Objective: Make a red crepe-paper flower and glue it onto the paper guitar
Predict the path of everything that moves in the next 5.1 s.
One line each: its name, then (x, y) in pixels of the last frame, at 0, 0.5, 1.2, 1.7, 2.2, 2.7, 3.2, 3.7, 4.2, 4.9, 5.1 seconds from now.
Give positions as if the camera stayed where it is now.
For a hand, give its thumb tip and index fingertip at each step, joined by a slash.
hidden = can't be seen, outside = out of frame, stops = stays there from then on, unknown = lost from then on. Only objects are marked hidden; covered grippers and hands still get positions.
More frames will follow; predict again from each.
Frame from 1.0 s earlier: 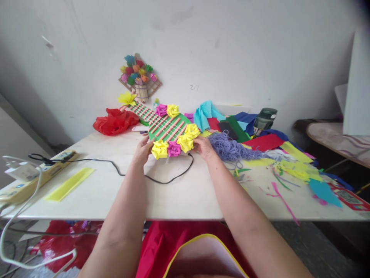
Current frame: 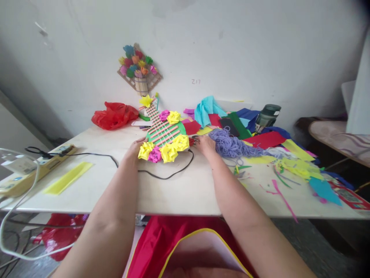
green paper guitar with flowers: (160, 132) (162, 139) (157, 137) (160, 140) stops
red crepe-paper flower: (192, 141) (189, 142) (187, 142) (190, 136) (193, 129) (178, 141) (178, 141) (177, 139) (176, 141) (179, 138) (179, 138)
left hand: (150, 140)/(152, 136) (147, 143)/(149, 140) (142, 141)/(143, 139) (145, 143)/(146, 139) stops

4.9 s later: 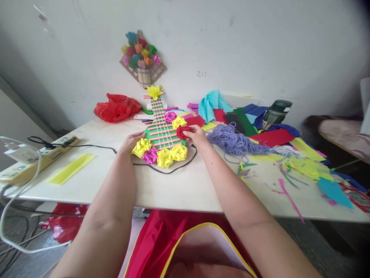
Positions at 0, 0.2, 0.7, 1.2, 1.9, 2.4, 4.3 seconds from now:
green paper guitar with flowers: (161, 133) (162, 133) (162, 133) (162, 133) (156, 128) (147, 122) (177, 127)
red crepe-paper flower: (182, 133) (182, 132) (183, 133) (183, 133) (179, 124) (166, 112) (187, 136)
white hot glue gun: hidden hidden hidden hidden hidden (176, 142) (198, 126)
left hand: (147, 135)/(149, 132) (147, 135)/(149, 132) (148, 134)/(150, 131) (148, 134)/(149, 131) (142, 134)/(144, 131) (135, 131)/(136, 129) (143, 129)/(132, 129)
right hand: (183, 132)/(186, 129) (183, 131)/(186, 129) (183, 132)/(187, 128) (182, 132)/(186, 128) (191, 130)/(188, 126) (183, 146)/(181, 138) (190, 133)/(192, 131)

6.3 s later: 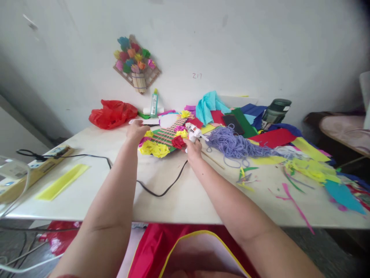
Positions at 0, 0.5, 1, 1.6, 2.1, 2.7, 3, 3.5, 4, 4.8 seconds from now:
red crepe-paper flower: (179, 142) (179, 141) (178, 141) (174, 132) (173, 133) (174, 133) (173, 133) (173, 133) hidden hidden
white hot glue gun: (194, 133) (194, 132) (194, 130) (202, 127) (201, 134) (200, 137) stops
right hand: (184, 139)/(186, 137) (185, 139)/(187, 136) (184, 136)/(187, 133) (194, 131)/(197, 137) (194, 139)/(198, 145) (193, 144)/(197, 146) (192, 145)/(198, 146) (191, 146)/(200, 147) (191, 146)/(198, 146) (192, 146)/(197, 146)

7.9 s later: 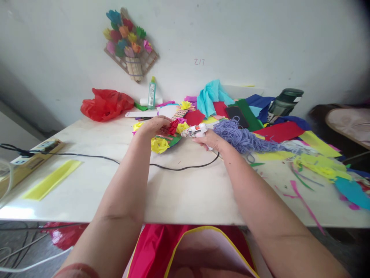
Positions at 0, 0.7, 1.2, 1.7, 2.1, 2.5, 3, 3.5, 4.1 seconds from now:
red crepe-paper flower: (173, 127) (173, 127) (174, 127) (174, 127) (174, 127) (175, 128) (176, 130) (178, 134) (179, 135)
white hot glue gun: (198, 130) (202, 131) (201, 130) (199, 131) (200, 130) (204, 129) (213, 122) (210, 121) (205, 123)
left hand: (172, 128)/(174, 122) (171, 128)/(174, 122) (173, 127)/(173, 122) (173, 128)/(173, 123) (173, 128)/(173, 123) (173, 129)/(173, 125) (172, 130)/(173, 125) (176, 133)/(175, 127) (178, 135)/(177, 127)
right hand: (193, 141)/(197, 140) (196, 141)/(202, 141) (195, 140)/(202, 141) (194, 141)/(201, 141) (195, 140)/(202, 140) (199, 140)/(204, 141) (203, 129)/(206, 132) (200, 126)/(202, 130) (194, 125)/(195, 127)

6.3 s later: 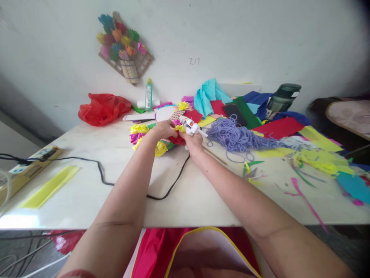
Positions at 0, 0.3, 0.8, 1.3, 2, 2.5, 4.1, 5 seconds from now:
right hand: (179, 132)/(183, 131) (185, 128)/(187, 129) (186, 126)/(186, 130) (181, 134)/(185, 133) stops

